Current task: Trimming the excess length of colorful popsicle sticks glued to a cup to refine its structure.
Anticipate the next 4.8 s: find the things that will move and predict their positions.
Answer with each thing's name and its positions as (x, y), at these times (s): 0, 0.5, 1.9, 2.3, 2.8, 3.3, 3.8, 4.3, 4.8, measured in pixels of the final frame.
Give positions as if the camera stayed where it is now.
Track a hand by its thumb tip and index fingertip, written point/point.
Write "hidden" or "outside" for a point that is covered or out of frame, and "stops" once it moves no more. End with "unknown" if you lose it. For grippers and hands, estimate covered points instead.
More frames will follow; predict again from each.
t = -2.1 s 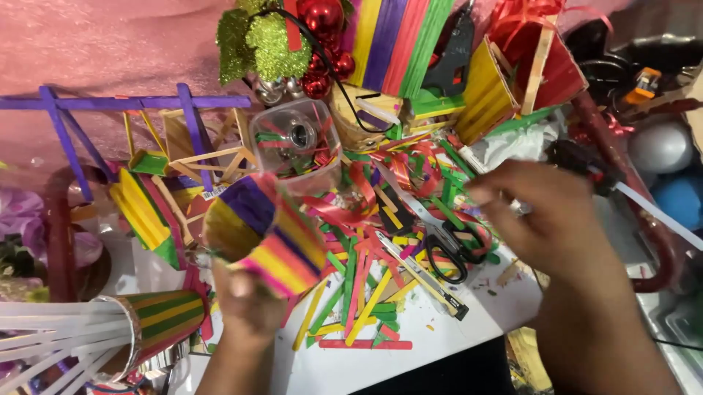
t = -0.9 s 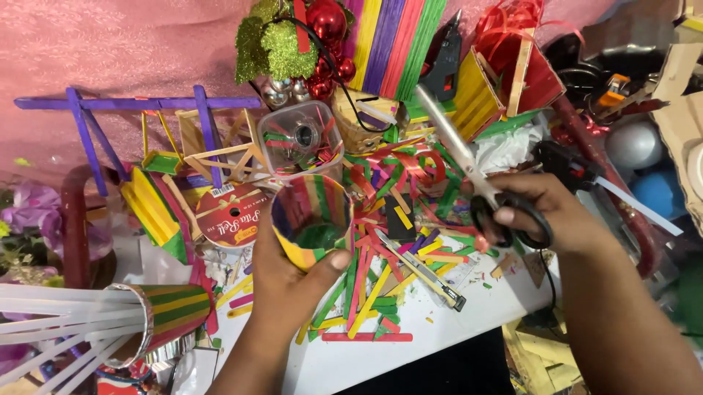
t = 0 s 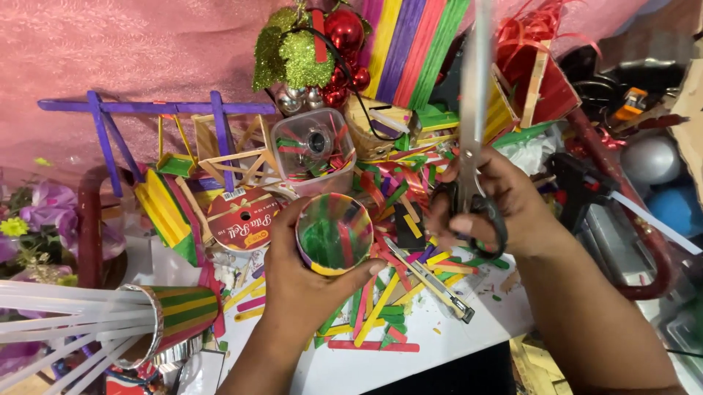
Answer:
cup covered in multicolored popsicle sticks: (334, 235) (330, 248) (362, 231) (348, 239) (347, 238) (351, 236) (356, 245) (354, 248) (350, 242)
black-handled scissors: (470, 170) (432, 199) (480, 183) (407, 236) (410, 223) (407, 227) stops
left hand: (377, 264)/(307, 201) (372, 261)/(300, 214) (384, 263)/(366, 207) (377, 265)/(318, 198) (367, 257)/(326, 199) (368, 258)/(331, 193) (366, 274)/(336, 198) (376, 278)/(334, 202) (368, 268)/(330, 202)
right hand: (455, 225)/(448, 185) (414, 251)/(397, 205) (429, 216)/(436, 177) (400, 271)/(387, 226) (407, 259)/(401, 206) (404, 264)/(394, 210) (401, 265)/(394, 221) (404, 249)/(397, 230) (405, 265)/(392, 225)

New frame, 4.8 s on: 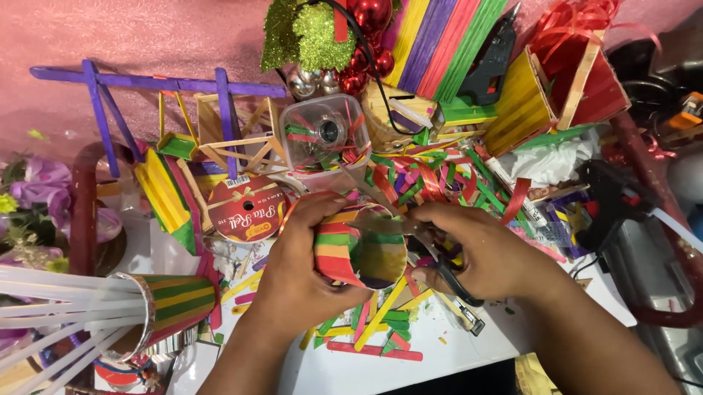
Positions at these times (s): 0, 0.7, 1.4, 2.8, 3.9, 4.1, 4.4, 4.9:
cup covered in multicolored popsicle sticks: (360, 247) (364, 253) (362, 266) (361, 247) (362, 253) (364, 253) (362, 254) (362, 262)
left hand: (377, 276)/(341, 201) (377, 292)/(337, 219) (379, 300)/(361, 229) (312, 231)/(344, 226) (330, 214)/(365, 199) (333, 214)/(369, 204) (332, 214)/(370, 209) (338, 218)/(388, 217)
right hand: (417, 272)/(406, 228) (422, 260)/(414, 232) (431, 262)/(416, 236) (419, 254)/(412, 233) (417, 270)/(405, 249) (413, 272)/(411, 255) (415, 271)/(404, 249) (418, 272)/(410, 250)

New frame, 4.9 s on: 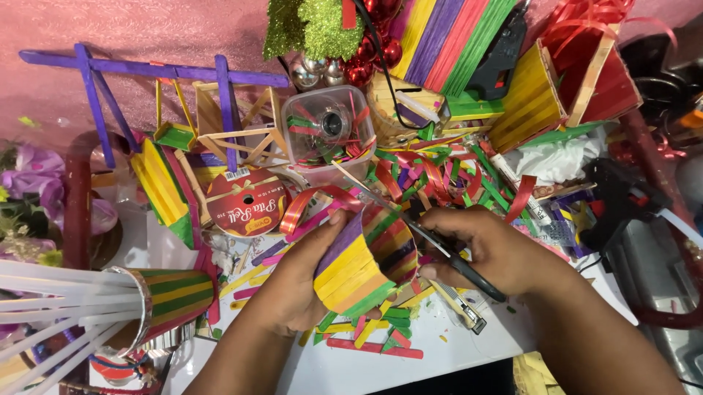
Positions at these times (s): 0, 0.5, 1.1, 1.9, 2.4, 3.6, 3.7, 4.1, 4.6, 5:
cup covered in multicolored popsicle sticks: (365, 260) (367, 238) (358, 239) stops
left hand: (341, 215)/(392, 214) (337, 235)/(350, 212) (310, 220)/(347, 204) (328, 228)/(348, 215) (316, 210)/(370, 209) (329, 214)/(357, 223) (329, 216)/(340, 229) (321, 223)/(348, 216) (326, 222)/(351, 211) (318, 214)/(350, 207)
right hand: (422, 271)/(413, 248) (415, 266)/(420, 245) (419, 263)/(414, 240) (421, 273)/(405, 239) (420, 264)/(411, 239) (420, 262)/(411, 236) (421, 262)/(412, 236) (429, 278)/(415, 237) (423, 274)/(413, 246) (425, 265)/(413, 232)

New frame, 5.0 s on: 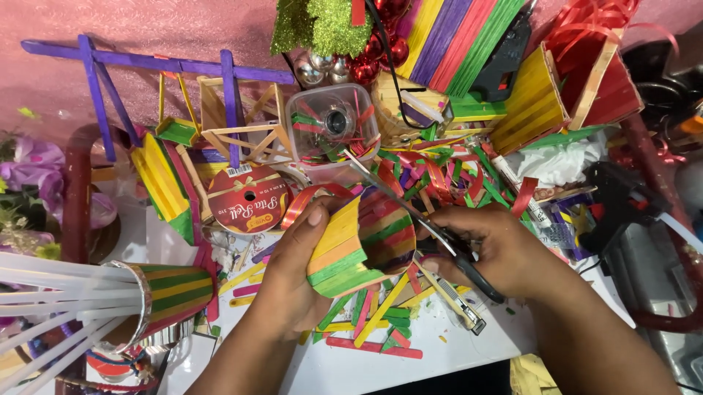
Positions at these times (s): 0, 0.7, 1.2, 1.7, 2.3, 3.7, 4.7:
black-handled scissors: (424, 224) (429, 226) (428, 228) (425, 223) (419, 223) (439, 207) (423, 230)
left hand: (322, 211)/(354, 205) (330, 221)/(355, 209) (333, 223)/(352, 215) (329, 225)/(347, 209) (313, 211)/(346, 211) (316, 205)/(345, 198) (324, 206)/(353, 212)
right hand: (427, 265)/(416, 231) (421, 273)/(418, 221) (424, 258)/(422, 226) (418, 259)/(418, 221) (418, 252)/(418, 235) (435, 257)/(423, 214) (427, 256)/(427, 239)

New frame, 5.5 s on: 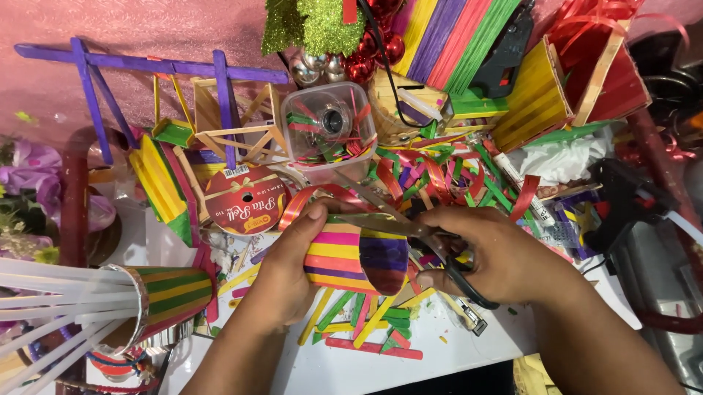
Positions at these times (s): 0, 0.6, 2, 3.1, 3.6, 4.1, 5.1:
left hand: (321, 207)/(356, 209) (323, 211)/(343, 222) (305, 217)/(339, 201) (308, 216)/(329, 213) (307, 208)/(339, 209) (323, 217)/(347, 209) (313, 205)/(349, 208)
right hand: (417, 283)/(410, 235) (433, 261)/(429, 240) (421, 284)/(412, 236) (424, 267)/(424, 249) (439, 267)/(433, 249) (424, 280)/(416, 237) (425, 277)/(413, 228)

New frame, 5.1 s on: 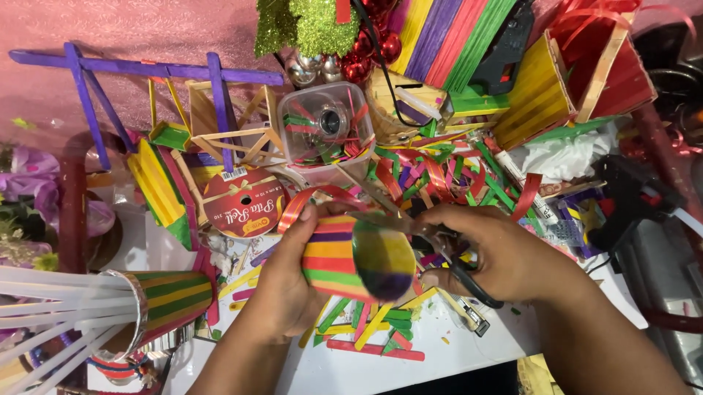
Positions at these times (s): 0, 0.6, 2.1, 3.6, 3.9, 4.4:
cup covered in multicolored popsicle sticks: (359, 258) (365, 272) (363, 259) (349, 254) (338, 257) (323, 269)
black-handled scissors: (422, 230) (426, 245) (418, 239) (441, 204) (441, 201) (438, 222)
left hand: (310, 207)/(347, 210) (329, 217)/(361, 224) (324, 220)/(350, 224) (302, 225)/(341, 202) (300, 247)/(319, 210) (299, 281)/(297, 220)
right hand: (424, 279)/(412, 230) (424, 274)/(412, 237) (424, 265)/(409, 238) (435, 259)/(441, 215) (444, 248)/(445, 200) (451, 266)/(444, 222)

